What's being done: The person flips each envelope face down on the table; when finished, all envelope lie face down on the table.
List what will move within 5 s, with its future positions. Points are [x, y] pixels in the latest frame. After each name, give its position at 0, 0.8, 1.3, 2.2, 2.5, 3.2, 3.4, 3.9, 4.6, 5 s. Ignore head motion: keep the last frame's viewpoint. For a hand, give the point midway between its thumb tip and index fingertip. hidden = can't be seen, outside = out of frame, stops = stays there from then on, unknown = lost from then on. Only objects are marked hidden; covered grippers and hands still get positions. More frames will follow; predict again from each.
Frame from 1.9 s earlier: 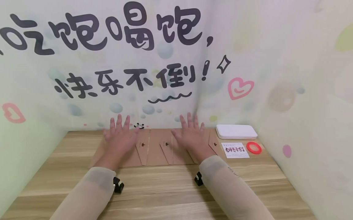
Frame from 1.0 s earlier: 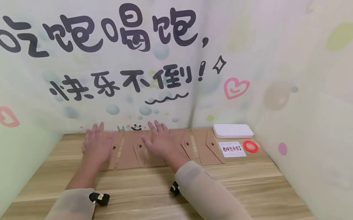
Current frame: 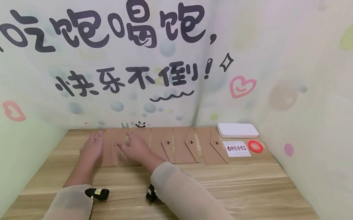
brown paper envelope: [108, 147] [108, 147] [109, 146] [108, 141] [110, 141] [111, 140] [109, 141] [106, 147] [101, 148] [101, 148]
left hand: [96, 129] [98, 134] [100, 135] [117, 136] [115, 134] [105, 130] [99, 132] [91, 141] [96, 134] [112, 131]
right hand: [122, 136] [119, 141] [120, 142] [113, 141] [111, 140] [108, 141] [111, 143] [114, 145] [127, 138] [147, 132]

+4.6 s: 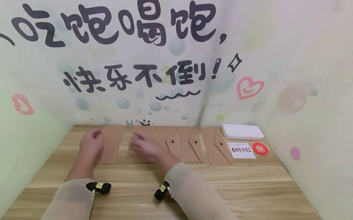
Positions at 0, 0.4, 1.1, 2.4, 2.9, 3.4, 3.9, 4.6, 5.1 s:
brown paper envelope: [141, 144] [141, 144] [141, 144] [141, 140] [143, 139] [142, 139] [136, 141] [134, 144] [134, 144]
left hand: [101, 131] [118, 128] [133, 134] [147, 135] [147, 132] [141, 128] [128, 131] [127, 137] [130, 131]
right hand: [132, 135] [152, 130] [155, 135] [147, 139] [143, 138] [142, 140] [148, 139] [147, 139] [154, 131]

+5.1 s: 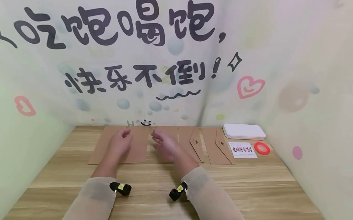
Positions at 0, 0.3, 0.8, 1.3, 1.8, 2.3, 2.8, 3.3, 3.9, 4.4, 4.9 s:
brown paper envelope: [167, 144] [167, 144] [167, 144] [167, 144] [167, 144] [166, 143] [167, 140] [168, 139] [170, 138] [166, 138] [161, 142]
left hand: [131, 131] [144, 130] [158, 132] [159, 136] [159, 137] [166, 141] [173, 140] [175, 137] [170, 134] [162, 132] [154, 134]
right hand: [154, 131] [169, 129] [182, 131] [181, 133] [181, 133] [177, 137] [174, 136] [174, 135] [171, 136] [172, 139] [174, 138]

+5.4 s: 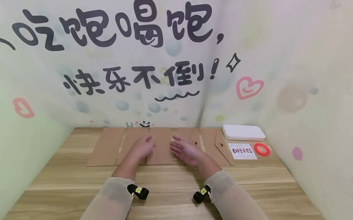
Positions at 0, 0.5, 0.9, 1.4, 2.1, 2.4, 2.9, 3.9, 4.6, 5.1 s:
left hand: [152, 138] [156, 135] [170, 134] [184, 136] [185, 142] [187, 143] [195, 146] [199, 141] [190, 138] [180, 139]

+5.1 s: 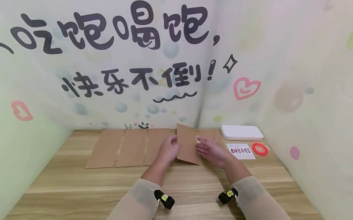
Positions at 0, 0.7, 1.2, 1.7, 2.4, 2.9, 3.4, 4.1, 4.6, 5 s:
brown paper envelope: [215, 147] [215, 147] [215, 147] [215, 147] [215, 147] [215, 144] [213, 139] [210, 140] [211, 142] [211, 144]
left hand: [179, 139] [179, 143] [190, 140] [208, 144] [210, 149] [212, 151] [216, 148] [218, 144] [213, 142] [207, 145]
right hand: [199, 140] [198, 140] [211, 134] [230, 136] [229, 138] [226, 139] [218, 139] [214, 140] [214, 142] [220, 139]

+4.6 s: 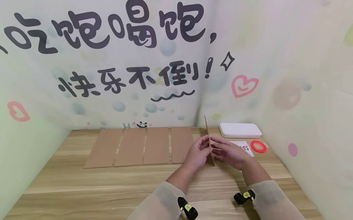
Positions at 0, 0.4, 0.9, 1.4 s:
left hand: [211, 140] [206, 143] [202, 144] [207, 146]
right hand: [212, 140] [218, 138] [221, 136] [223, 136]

